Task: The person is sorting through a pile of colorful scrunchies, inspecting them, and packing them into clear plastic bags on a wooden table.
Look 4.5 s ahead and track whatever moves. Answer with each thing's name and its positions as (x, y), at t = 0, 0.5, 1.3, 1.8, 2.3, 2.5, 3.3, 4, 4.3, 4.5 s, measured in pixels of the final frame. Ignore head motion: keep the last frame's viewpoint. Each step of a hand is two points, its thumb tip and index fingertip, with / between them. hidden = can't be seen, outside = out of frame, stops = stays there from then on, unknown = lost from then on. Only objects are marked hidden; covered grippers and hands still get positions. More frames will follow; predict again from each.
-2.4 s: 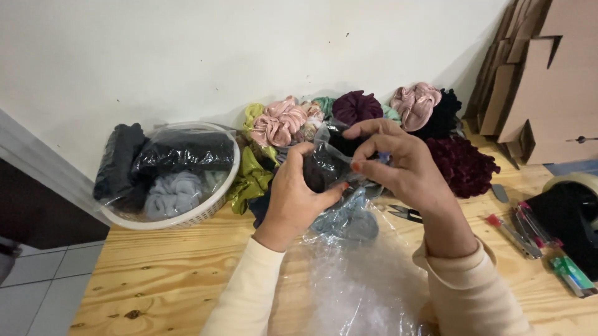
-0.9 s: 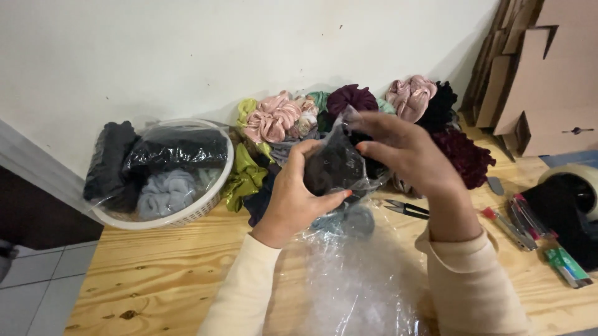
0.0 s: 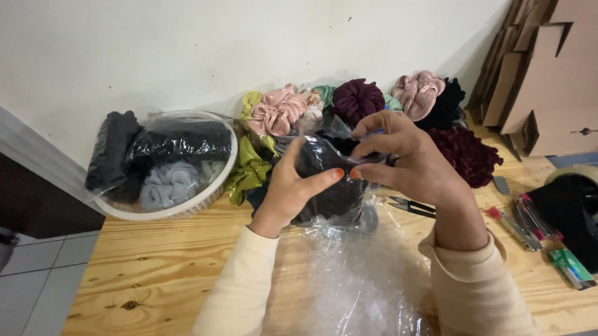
clear bag of black scrunchies: (332, 185) (333, 184) (319, 178) (334, 169) (335, 176) (321, 160) (230, 166) (265, 129) (228, 126) (215, 142)
clear bag of black scrunchies: (181, 142) (181, 142) (181, 142) (181, 142) (181, 142) (181, 142) (179, 139) (161, 91) (170, 103) (170, 104)
left hand: (343, 174)/(321, 144) (340, 169)/(324, 145) (314, 143)/(306, 138) (347, 187)/(322, 153) (346, 193)/(323, 157) (316, 189)/(282, 141) (171, 177)/(167, 132) (159, 114)/(135, 91) (169, 125)/(146, 108) (169, 127)/(145, 111)
right hand: (353, 173)/(354, 158) (365, 142)/(367, 123) (346, 149)/(340, 114) (338, 159)/(342, 134) (336, 166)/(343, 134) (337, 133)/(344, 125) (256, 130)/(262, 135) (283, 98)/(288, 101) (249, 102)/(255, 95) (217, 105)/(231, 107)

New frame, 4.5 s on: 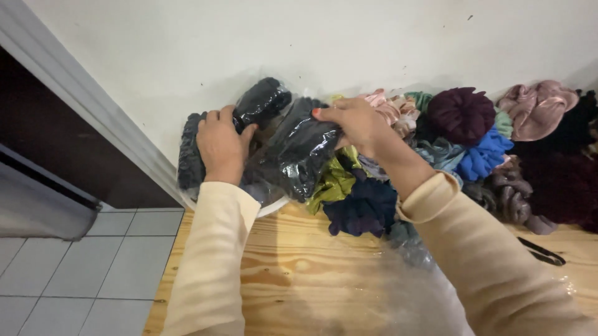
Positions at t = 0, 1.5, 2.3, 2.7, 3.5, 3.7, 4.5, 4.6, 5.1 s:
clear bag of black scrunchies: (301, 149) (283, 149) (267, 163) stops
clear bag of black scrunchies: (256, 105) (260, 118) stops
black thread snips: (540, 252) (540, 252) (523, 239) outside outside outside (592, 171) (593, 180) outside
bunch of burgundy velvet scrunchies: (559, 187) (559, 187) (559, 187) (559, 187) (580, 194) outside (515, 257) (509, 234) (478, 194)
left hand: (252, 128)/(232, 110) (288, 165)/(261, 132) (450, 241)/(449, 206) (482, 328)/(476, 268) (501, 300)/(500, 251) (535, 268)/(522, 230) (482, 236)/(478, 198) (484, 211)/(481, 179) (455, 179)/(455, 172)
right hand: (307, 110)/(318, 112) (313, 190)/(317, 150) (527, 252)/(521, 234) outside outside outside (531, 164)/(534, 164) (558, 151)/(565, 135) (518, 220)/(498, 194)

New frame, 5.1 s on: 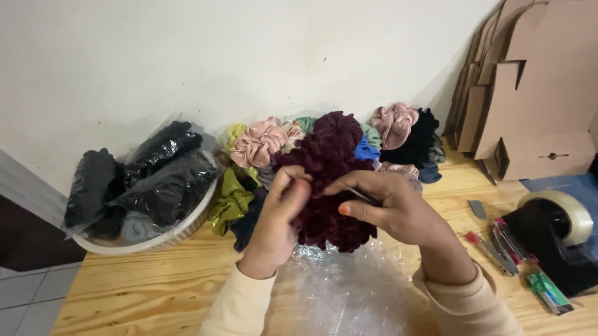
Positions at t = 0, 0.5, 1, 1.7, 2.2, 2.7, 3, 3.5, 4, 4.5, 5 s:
black thread snips: (361, 195) (372, 167) (350, 187) (343, 201) (341, 195) (338, 198) (339, 195) (338, 195) (343, 198) (343, 195) (345, 193)
bunch of burgundy velvet scrunchies: (327, 191) (355, 228) (322, 196) (319, 191) (323, 193) (324, 206) (325, 207) (324, 207) (316, 194) (317, 190) (312, 180)
left hand: (299, 181)/(306, 176) (344, 220)/(353, 205) (321, 194)/(321, 159) (330, 213)/(326, 146) (316, 210)/(310, 140) (323, 195)/(300, 171) (320, 187)/(310, 184) (304, 181)/(304, 179) (325, 200)/(309, 178) (326, 203)/(315, 177) (319, 200)/(327, 198)
right hand: (337, 205)/(326, 188) (354, 177)/(339, 159) (355, 193)/(334, 181) (331, 215)/(327, 184) (347, 203)/(334, 188) (346, 204)/(328, 181) (349, 201)/(331, 178) (345, 202)/(332, 191) (355, 203)/(334, 184) (354, 204)/(345, 197) (382, 204)/(359, 187)

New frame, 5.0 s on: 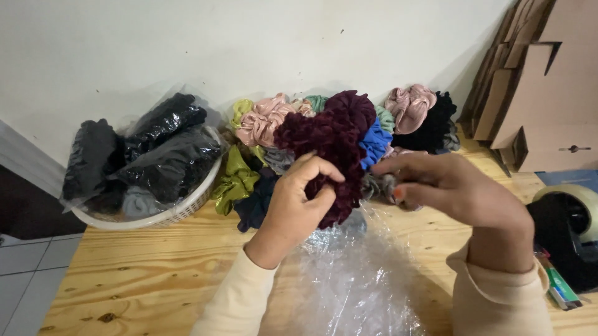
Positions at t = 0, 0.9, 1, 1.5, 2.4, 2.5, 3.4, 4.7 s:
bunch of burgundy velvet scrunchies: (323, 163) (330, 163) (331, 168) (327, 167) (324, 170) (324, 170) (324, 172) (336, 179)
left hand: (330, 185)/(339, 182) (341, 189)/(332, 181) (337, 184)/(329, 177) (327, 177)/(336, 170) (328, 182)/(320, 167) (327, 181)/(319, 167) (330, 179)/(316, 170) (326, 181)/(323, 156)
right hand: (398, 191)/(372, 172) (361, 183)/(346, 168) (366, 184)/(349, 171) (371, 193)/(348, 173) (371, 187)/(350, 171) (371, 182)/(352, 174) (371, 183)/(351, 172) (371, 173)/(350, 163)

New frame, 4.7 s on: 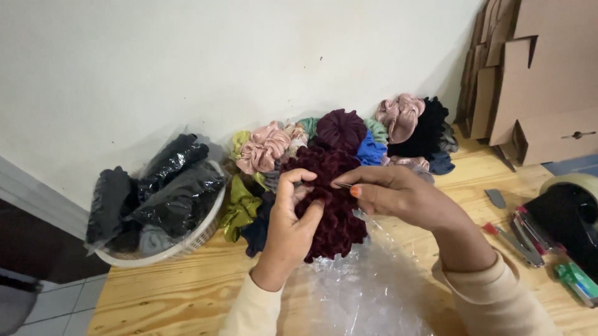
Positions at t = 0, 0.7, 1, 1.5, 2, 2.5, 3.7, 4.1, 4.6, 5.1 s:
black thread snips: (346, 186) (352, 181) (361, 180) (354, 217) (350, 188) (360, 182) hidden (368, 182) (363, 186) (345, 195)
left hand: (317, 200)/(311, 177) (330, 196)/(316, 203) (322, 198)/(306, 182) (317, 206)/(322, 194) (327, 212)/(332, 205) (322, 198)/(305, 208) (319, 206)/(324, 201) (277, 178)/(304, 165) (328, 197)/(306, 183) (336, 208)/(316, 187)
right hand: (356, 188)/(337, 181) (362, 184)/(345, 179) (370, 186)/(349, 166) (359, 223)/(329, 202) (356, 196)/(341, 186) (373, 189)/(349, 162) (367, 184)/(348, 181) (353, 196)/(350, 171) (355, 205)/(346, 172) (351, 200)/(339, 195)

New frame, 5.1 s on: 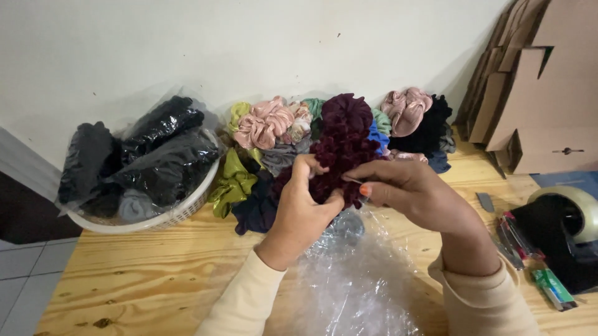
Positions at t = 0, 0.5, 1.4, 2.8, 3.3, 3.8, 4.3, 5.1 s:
black thread snips: (357, 181) (371, 163) (359, 176) (370, 156) (364, 165) (357, 174) (361, 167) (367, 171)
bunch of burgundy velvet scrunchies: (335, 175) (336, 174) (340, 173) (336, 171) (330, 169) (328, 171) (319, 162) (330, 175)
left hand: (342, 193)/(324, 169) (337, 188)/(304, 126) (330, 195)/(336, 176) (328, 169)/(316, 183) (314, 175)/(317, 144) (329, 175)/(313, 168) (331, 183)/(322, 178) (311, 160)/(304, 156)
right hand: (363, 186)/(349, 180) (380, 170)/(364, 143) (367, 183)/(354, 173) (380, 162)/(360, 147) (385, 173)/(358, 157) (368, 179)/(346, 168) (369, 176)/(350, 161) (352, 188)/(350, 155)

